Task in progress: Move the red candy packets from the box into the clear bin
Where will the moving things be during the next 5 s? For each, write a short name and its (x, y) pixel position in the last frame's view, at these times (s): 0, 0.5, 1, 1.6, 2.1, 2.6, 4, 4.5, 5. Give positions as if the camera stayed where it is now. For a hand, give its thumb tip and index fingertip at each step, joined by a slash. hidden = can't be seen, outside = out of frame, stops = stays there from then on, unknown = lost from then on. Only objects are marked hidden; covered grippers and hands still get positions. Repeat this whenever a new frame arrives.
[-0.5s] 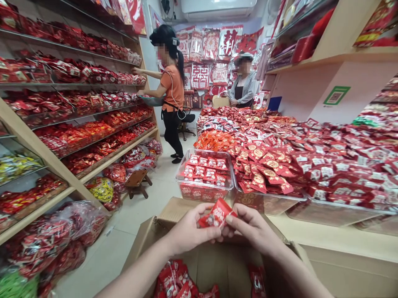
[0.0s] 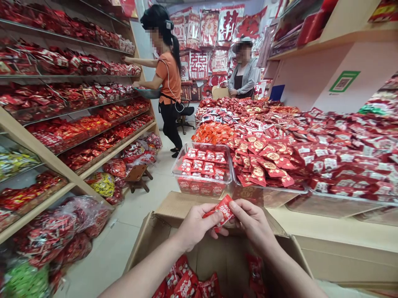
red candy packet: (221, 212) (217, 213) (217, 208) (209, 197) (211, 166) (209, 168) hidden hidden hidden
red candy packets: (255, 272) (255, 272) (255, 272) (255, 272) (255, 272) (255, 272) hidden hidden (225, 269)
left hand: (225, 213)/(231, 211) (216, 211)/(219, 204) (220, 217)/(219, 204) (212, 199)/(206, 203) (208, 175)/(210, 157) (211, 180)/(210, 158) (217, 172)/(216, 176) (220, 165)/(217, 163) (222, 262)/(230, 235)
right hand: (231, 204)/(229, 215) (228, 207)/(225, 201) (222, 212)/(222, 210) (215, 223)/(207, 210) (221, 162)/(220, 165) (217, 174)/(217, 171) unknown

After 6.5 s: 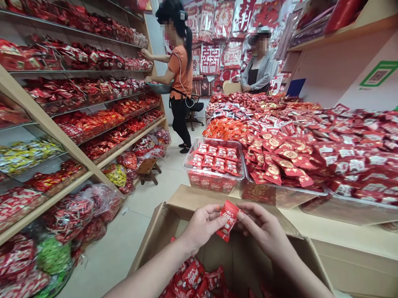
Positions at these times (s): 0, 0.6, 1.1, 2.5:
red candy packets: (228, 220) (196, 201) (199, 201) (203, 206)
left hand: (231, 219)/(232, 210) (192, 189)/(196, 193) (196, 190)/(201, 194) (201, 195)/(205, 199)
right hand: (244, 216)/(242, 209) (204, 170)/(203, 169) (200, 170)/(201, 166) (196, 171)/(197, 158)

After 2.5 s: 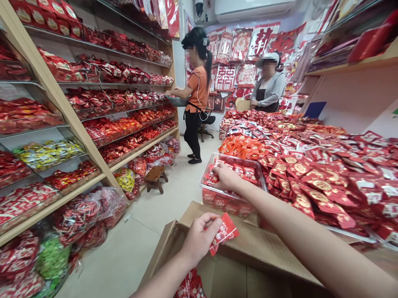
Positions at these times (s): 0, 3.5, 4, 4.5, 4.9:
red candy packets: (224, 232) hidden hidden (180, 220) (184, 281)
right hand: (212, 187)/(213, 174) (224, 186)/(223, 176) (219, 186)/(217, 173) (214, 185)/(213, 175) (213, 185)/(210, 172)

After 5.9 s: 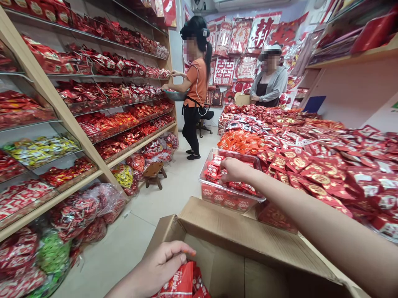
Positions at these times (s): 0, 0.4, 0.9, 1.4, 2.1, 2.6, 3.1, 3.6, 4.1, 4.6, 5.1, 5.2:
red candy packets: (179, 281) (183, 255) (204, 261) (198, 254) (199, 257) (200, 259) (215, 203) (235, 213) (232, 218) (232, 182) (223, 161) (222, 160)
left hand: (187, 254)/(194, 255) (189, 230)/(200, 228) (209, 238)/(217, 238) (202, 234)/(209, 235) (202, 237)/(211, 238) (202, 238)/(211, 239) (210, 188)/(216, 189) (232, 211)/(235, 202) (227, 210)/(231, 196) (231, 176)/(229, 166) (210, 169)/(219, 164) (211, 169)/(219, 162)
right hand: (220, 181)/(221, 171) (223, 181)/(224, 177) (220, 179)/(222, 177) (209, 173)/(210, 171) (214, 161)/(214, 161) (222, 161)/(220, 161) (216, 214)/(217, 207) (240, 224)/(241, 220) (247, 225)/(245, 216) (239, 187)/(245, 188) unknown

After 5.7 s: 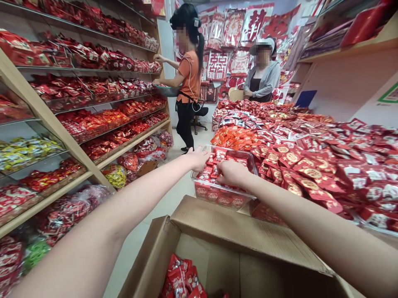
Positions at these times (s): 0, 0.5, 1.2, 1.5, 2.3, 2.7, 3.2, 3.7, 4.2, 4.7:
left hand: (205, 167)/(213, 155) (207, 179)/(210, 170) (207, 178)/(213, 165) (209, 176)/(213, 162) (213, 172)/(215, 155) unknown
right hand: (219, 177)/(220, 172) (219, 177)/(219, 177) (216, 170)/(216, 168) (218, 164)/(216, 157) (216, 162)/(219, 156) (226, 170)/(223, 163) (224, 177)/(227, 172) (224, 167)/(224, 168) (224, 166)/(225, 167) (221, 162)/(222, 155)

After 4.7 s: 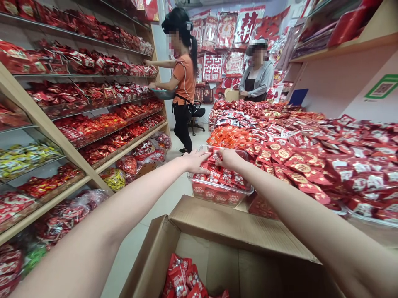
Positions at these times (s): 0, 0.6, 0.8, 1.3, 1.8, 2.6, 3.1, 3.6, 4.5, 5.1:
red candy packet: hidden hidden (216, 161) (217, 176) (214, 237) (189, 207) (191, 207) (194, 210) stops
left hand: (212, 173)/(212, 153) (214, 172)/(211, 155) (213, 165)/(212, 153) (231, 185)/(221, 157) (221, 242)/(223, 219) (192, 200)/(192, 195) (196, 203)/(196, 198) (197, 205)/(198, 199) (199, 207)/(200, 201) (199, 207)/(201, 202)
right hand: (217, 162)/(218, 154) (217, 170)/(221, 169) (219, 169)/(220, 171) (223, 173)/(227, 181) (224, 213)/(229, 225) (213, 163)/(214, 163) (215, 163)/(214, 155) (215, 170)/(213, 155) (216, 170)/(214, 155) (213, 163)/(216, 158)

